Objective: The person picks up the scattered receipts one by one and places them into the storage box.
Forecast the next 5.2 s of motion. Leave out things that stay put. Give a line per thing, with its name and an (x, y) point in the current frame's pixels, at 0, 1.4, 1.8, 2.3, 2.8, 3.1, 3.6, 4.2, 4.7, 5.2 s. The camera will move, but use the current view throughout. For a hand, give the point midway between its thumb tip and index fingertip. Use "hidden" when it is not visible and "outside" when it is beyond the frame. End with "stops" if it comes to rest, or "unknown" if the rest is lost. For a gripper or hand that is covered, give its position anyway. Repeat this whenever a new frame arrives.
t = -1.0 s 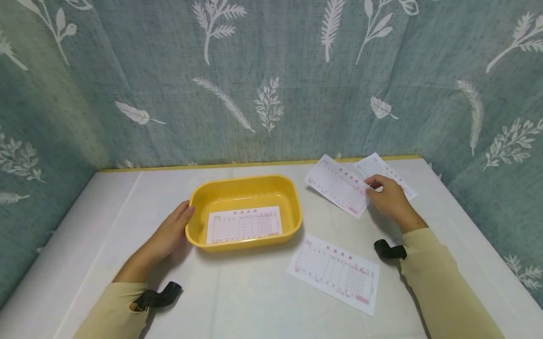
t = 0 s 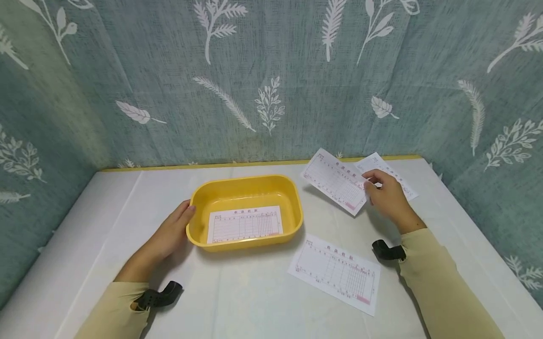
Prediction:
white receipt with red print: (336, 181) (321, 182) (318, 185) (312, 188) (305, 191) (303, 192) (300, 196) (296, 203) stops
right hand: (356, 180) (342, 179) (338, 180) (333, 184) (326, 186) (324, 188) (320, 190) (316, 196) (314, 197) (312, 200)

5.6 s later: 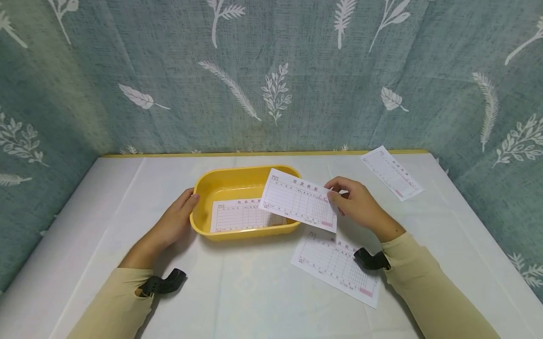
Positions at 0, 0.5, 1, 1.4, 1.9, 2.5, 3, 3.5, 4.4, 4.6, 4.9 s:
white receipt with red print: (300, 200) (300, 201) (299, 203) (300, 204) (299, 205) (299, 206) (298, 207) (297, 207) (284, 208) stops
right hand: (318, 193) (317, 194) (316, 195) (315, 197) (314, 198) (314, 199) (313, 198) (312, 200) (305, 197) stops

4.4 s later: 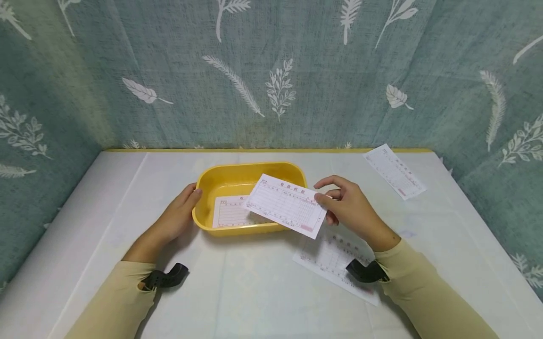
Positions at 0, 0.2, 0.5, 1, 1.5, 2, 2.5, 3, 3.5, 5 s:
white receipt with red print: (287, 205) (285, 205) (289, 205) (284, 199) (279, 200) (274, 202) (275, 203) (272, 204) (271, 204) (260, 205)
right hand: (307, 195) (308, 195) (307, 195) (305, 190) (297, 196) (295, 197) (299, 195) (297, 203) (285, 201) (292, 191)

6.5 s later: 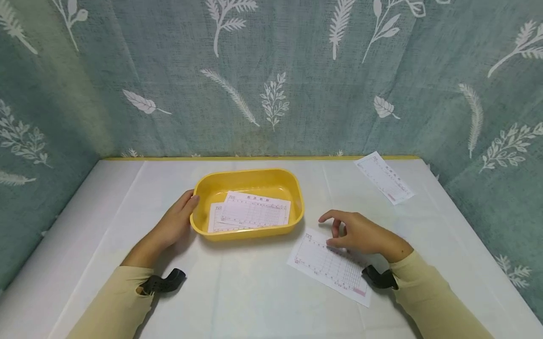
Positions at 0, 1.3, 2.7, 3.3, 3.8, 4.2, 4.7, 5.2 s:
right hand: (316, 234) (313, 237) (315, 240) (313, 239) (311, 239) stops

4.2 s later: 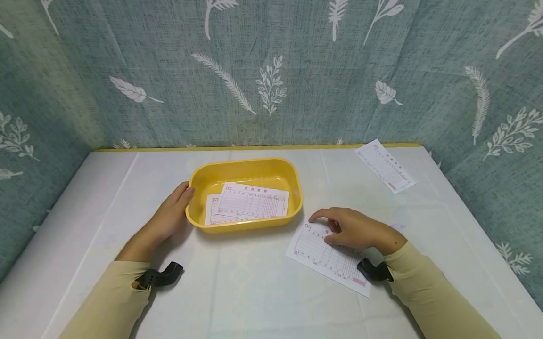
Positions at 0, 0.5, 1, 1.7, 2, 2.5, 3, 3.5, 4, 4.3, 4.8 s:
white receipt with red print: (330, 257) (333, 260) (332, 259) (332, 259) (333, 259) (333, 260) (334, 257) (334, 258) (333, 254) (330, 250) (327, 246)
right hand: (310, 232) (310, 237) (307, 235) (306, 235) (306, 235) (309, 238) (313, 235) (320, 235) (319, 227) (319, 222) (318, 220)

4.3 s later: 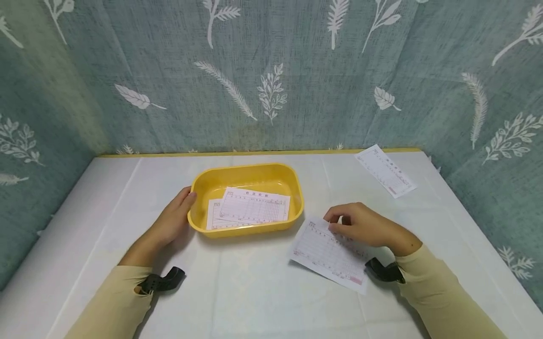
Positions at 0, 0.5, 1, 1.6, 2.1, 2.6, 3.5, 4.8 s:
white receipt with red print: (331, 254) (328, 250) (321, 242) (317, 242) (319, 245) (316, 243) (306, 248) (275, 241)
right hand: (320, 226) (319, 224) (318, 217) (316, 218) (317, 220) (316, 218) (305, 222) (274, 212)

